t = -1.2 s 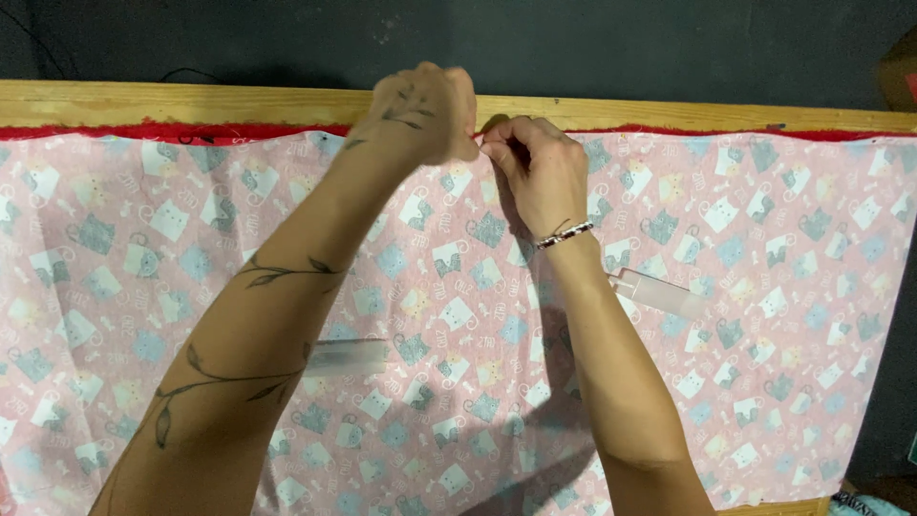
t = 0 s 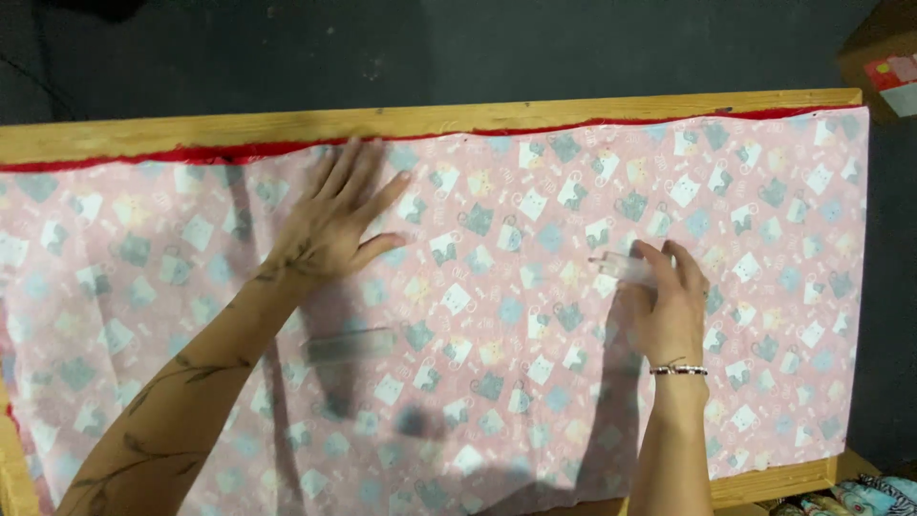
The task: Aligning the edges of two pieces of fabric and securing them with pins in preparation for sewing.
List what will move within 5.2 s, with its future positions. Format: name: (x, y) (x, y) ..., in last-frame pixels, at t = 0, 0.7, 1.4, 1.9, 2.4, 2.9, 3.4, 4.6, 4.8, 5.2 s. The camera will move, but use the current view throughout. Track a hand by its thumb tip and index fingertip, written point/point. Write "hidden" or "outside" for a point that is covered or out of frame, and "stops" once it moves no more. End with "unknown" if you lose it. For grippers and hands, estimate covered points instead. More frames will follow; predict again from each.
pink patterned fabric pinned to red fleece: (458, 315) (458, 315) (458, 315) (458, 315) (431, 347) (587, 305) (538, 258) (529, 282) (517, 284) (508, 265)
clear plastic pin case: (351, 344) (315, 448) outside outside outside stops
translucent pin case lid: (628, 268) (339, 493) outside hidden hidden hidden hidden hidden hidden hidden
left hand: (407, 237)/(410, 169) (302, 495)/(300, 444) outside/(134, 509) outside (54, 512)/(11, 491) (645, 498)/(617, 434) (605, 498)/(571, 449) (454, 442)/(420, 420) (451, 447)/(429, 426) (462, 376)/(413, 342)
right hand: (623, 290)/(639, 248) (318, 496)/(341, 449) outside outside outside outside (822, 397)/(788, 402) outside outside/(734, 492) outside/(708, 501)

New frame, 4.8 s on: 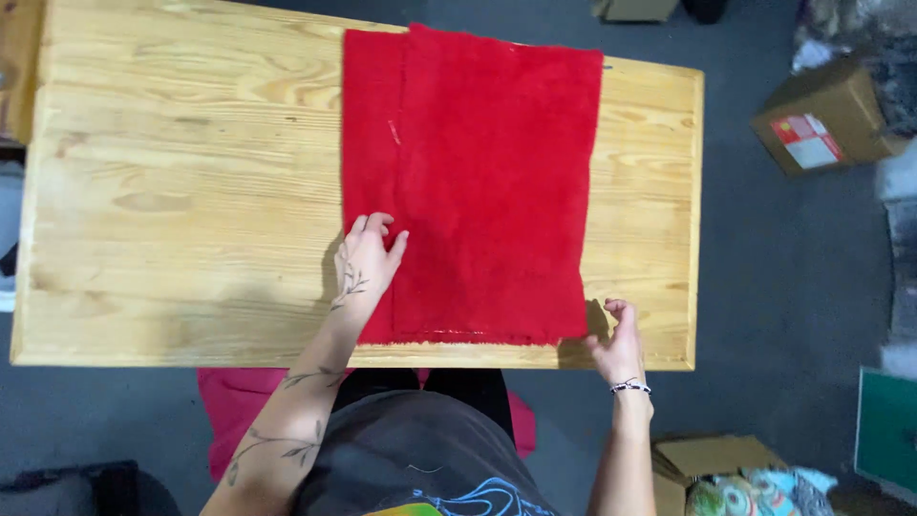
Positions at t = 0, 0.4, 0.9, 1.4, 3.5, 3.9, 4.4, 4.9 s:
pink patterned fabric pinned to red fleece: (473, 186) (476, 190) (474, 184) (476, 192) outside outside outside outside
left hand: (404, 233)/(391, 220) (420, 212)/(388, 190) (403, 168)/(383, 151) (388, 175)/(358, 179) outside outside outside outside
right hand: (588, 328)/(604, 301) (582, 339)/(591, 323) (558, 354)/(573, 329) (568, 199)/(574, 209) unknown

